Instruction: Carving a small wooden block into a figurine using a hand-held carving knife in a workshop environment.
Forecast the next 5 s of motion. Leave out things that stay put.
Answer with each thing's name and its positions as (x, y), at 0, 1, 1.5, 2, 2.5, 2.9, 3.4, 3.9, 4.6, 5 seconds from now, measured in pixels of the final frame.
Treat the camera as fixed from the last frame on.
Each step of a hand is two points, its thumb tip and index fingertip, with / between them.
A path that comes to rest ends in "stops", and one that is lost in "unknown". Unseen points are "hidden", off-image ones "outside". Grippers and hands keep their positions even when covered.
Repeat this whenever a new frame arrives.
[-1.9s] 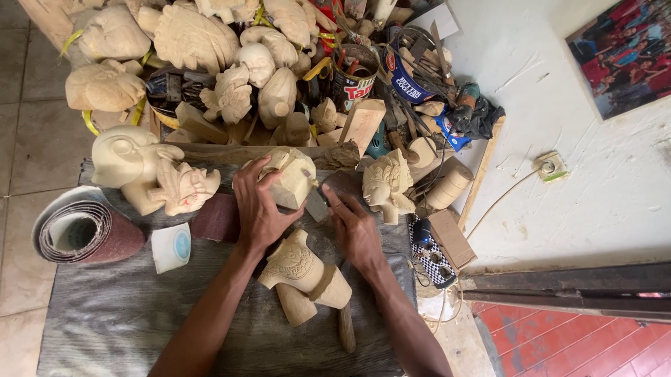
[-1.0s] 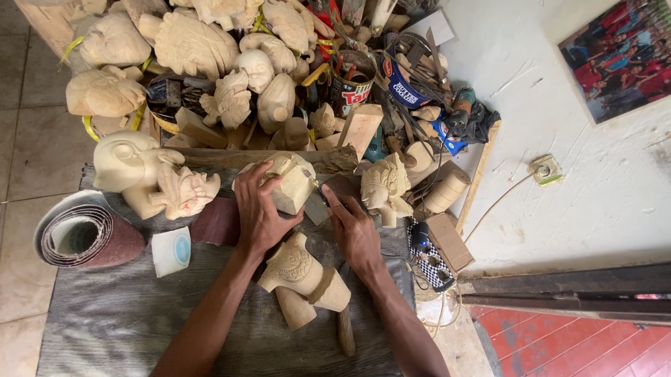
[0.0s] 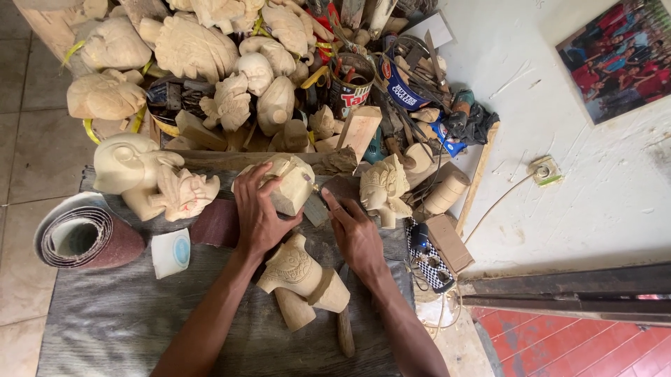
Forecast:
black-handled rotary carving tool: (323, 197) (322, 195) (321, 196) (314, 203) (316, 202) (314, 204) (313, 208) (314, 206) stops

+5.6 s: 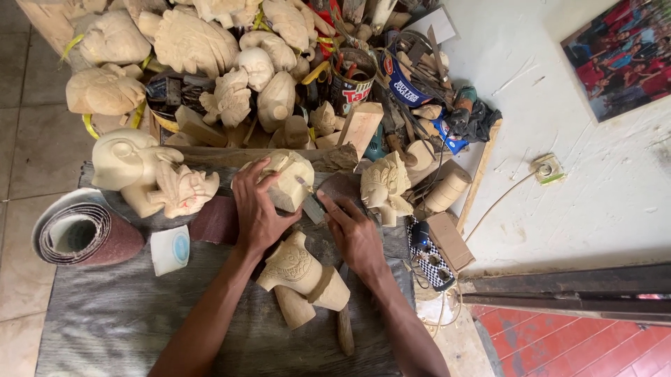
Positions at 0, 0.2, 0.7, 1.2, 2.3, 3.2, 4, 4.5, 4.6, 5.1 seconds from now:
right hand: (330, 219)/(319, 194) (330, 216)/(324, 191) (328, 209)/(318, 191) (324, 216)/(313, 202) (327, 214)/(315, 197) (317, 199)/(307, 183) (316, 204)/(305, 192) (320, 203)/(307, 189) (315, 208)/(303, 195) (315, 209)/(304, 196)

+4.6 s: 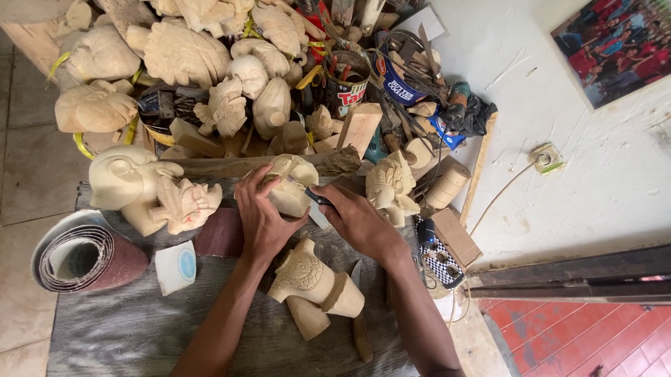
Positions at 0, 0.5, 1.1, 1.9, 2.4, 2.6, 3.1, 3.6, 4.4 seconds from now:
black-handled rotary carving tool: (319, 198) (319, 200) (324, 195) (327, 196) (333, 188) (333, 187) (331, 188) (333, 189) (328, 206)
right hand: (324, 214)/(311, 202) (325, 216)/(312, 203) (324, 207)/(309, 196) (328, 205)/(315, 191) (335, 202)/(321, 187) (334, 200)/(321, 184) (330, 197)/(319, 186) (332, 196)/(320, 183) (324, 217)/(312, 209)

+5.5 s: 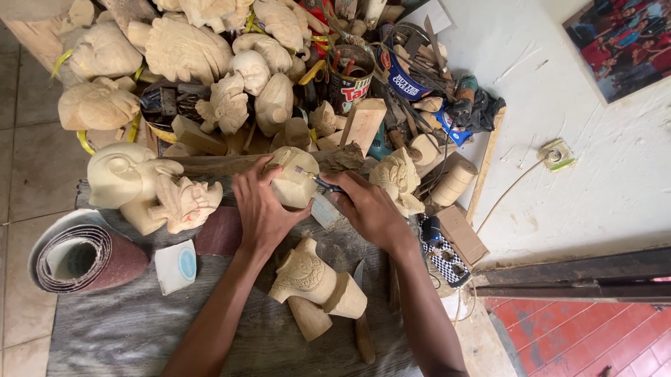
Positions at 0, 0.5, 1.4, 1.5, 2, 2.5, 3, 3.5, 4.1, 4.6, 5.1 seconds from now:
right hand: (333, 197)/(319, 184) (330, 201)/(316, 192) (332, 206)/(318, 199) (333, 208)/(318, 200) (335, 208)/(321, 201) (336, 208)/(321, 198) (332, 209)/(319, 203) (329, 211)/(317, 201) (327, 204)/(313, 196) (335, 205)/(321, 194) (336, 206)/(323, 197)

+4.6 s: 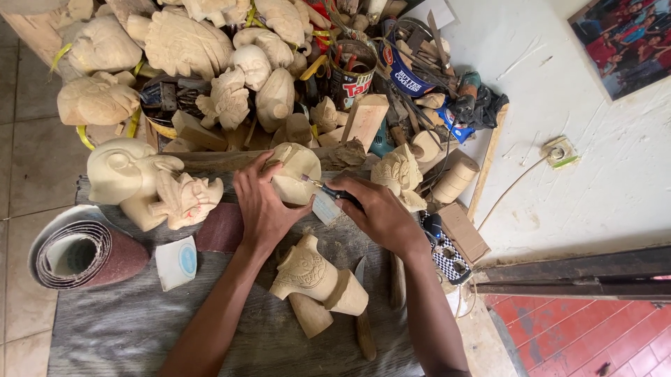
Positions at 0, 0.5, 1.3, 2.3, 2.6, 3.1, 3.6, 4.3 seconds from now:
left hand: (307, 196)/(279, 168) (309, 196)/(280, 168) (310, 196)/(279, 168) (308, 193)/(279, 166) (307, 195)/(279, 167) (308, 196)/(278, 168) (312, 201)/(269, 172) (309, 188)/(278, 154)
right hand: (338, 202)/(323, 191) (339, 203)/(325, 194) (330, 202)/(318, 193) (331, 202)/(318, 195) (329, 206)/(316, 200) (340, 196)/(327, 184) (339, 202)/(328, 183) (332, 197)/(321, 178)

